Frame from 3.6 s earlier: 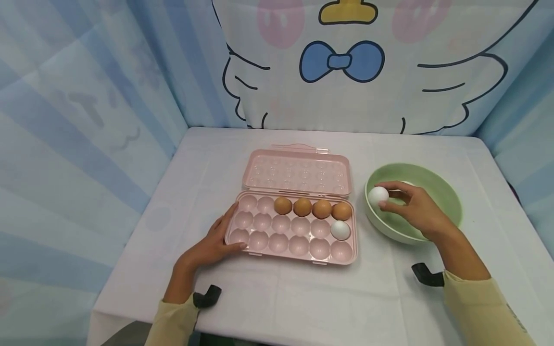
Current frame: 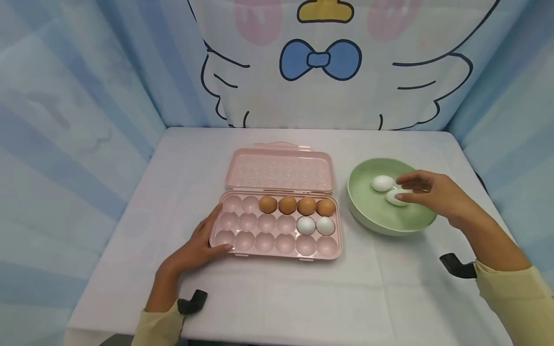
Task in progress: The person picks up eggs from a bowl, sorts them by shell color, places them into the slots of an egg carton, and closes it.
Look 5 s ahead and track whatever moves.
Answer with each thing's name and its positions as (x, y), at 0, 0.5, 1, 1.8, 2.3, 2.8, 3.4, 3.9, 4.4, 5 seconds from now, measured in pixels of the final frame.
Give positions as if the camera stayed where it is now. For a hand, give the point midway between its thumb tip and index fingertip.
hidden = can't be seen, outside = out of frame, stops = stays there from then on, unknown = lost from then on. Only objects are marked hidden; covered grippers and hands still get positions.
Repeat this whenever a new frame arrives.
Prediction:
white egg: (397, 197) (398, 198) (376, 200) (359, 197) (360, 192) (361, 188) (354, 190) (330, 196) (302, 204) (292, 214)
right hand: (395, 187) (396, 188) (377, 194) (355, 196) (355, 191) (353, 185) (347, 188) (325, 195) (297, 203) (287, 212)

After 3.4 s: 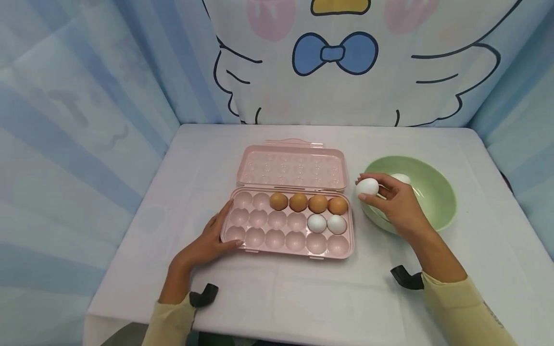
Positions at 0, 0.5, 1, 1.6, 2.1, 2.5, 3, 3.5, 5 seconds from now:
white egg: (367, 188) (341, 194) (313, 202) (303, 211) (297, 221) stops
white egg: (401, 179) (401, 179) (401, 179) (401, 179) (401, 179) (401, 179) (401, 179) (401, 179) (373, 175)
right hand: (360, 187) (336, 193) (308, 201) (298, 210) (299, 210) (299, 211) (371, 177) (417, 172) (369, 172)

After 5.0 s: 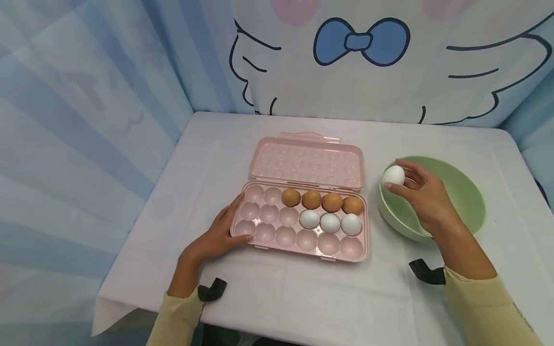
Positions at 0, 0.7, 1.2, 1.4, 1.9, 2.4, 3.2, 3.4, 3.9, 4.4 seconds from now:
white egg: (394, 177) (368, 178) (316, 206) (302, 207) (288, 216) stops
right hand: (389, 173) (362, 177) (312, 207) (299, 209) (293, 212) (309, 212) (371, 230) (372, 227) (372, 217) (352, 177)

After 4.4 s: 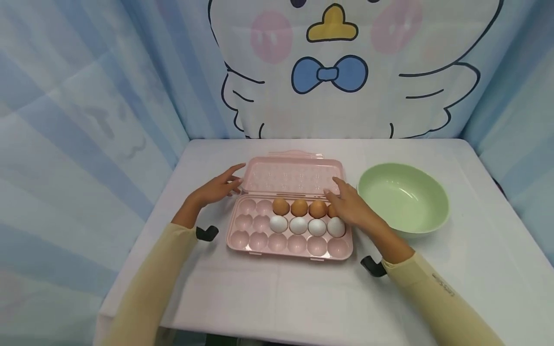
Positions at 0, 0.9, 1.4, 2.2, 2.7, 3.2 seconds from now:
pink egg carton with hinged lid: (292, 205) (291, 205) (290, 198) (287, 202) (283, 213) (283, 220)
left hand: (247, 173) (250, 169) (246, 162) (226, 174) (227, 182) (250, 212)
right hand: (331, 183) (338, 171) (341, 161) (347, 178) (342, 196) (321, 222)

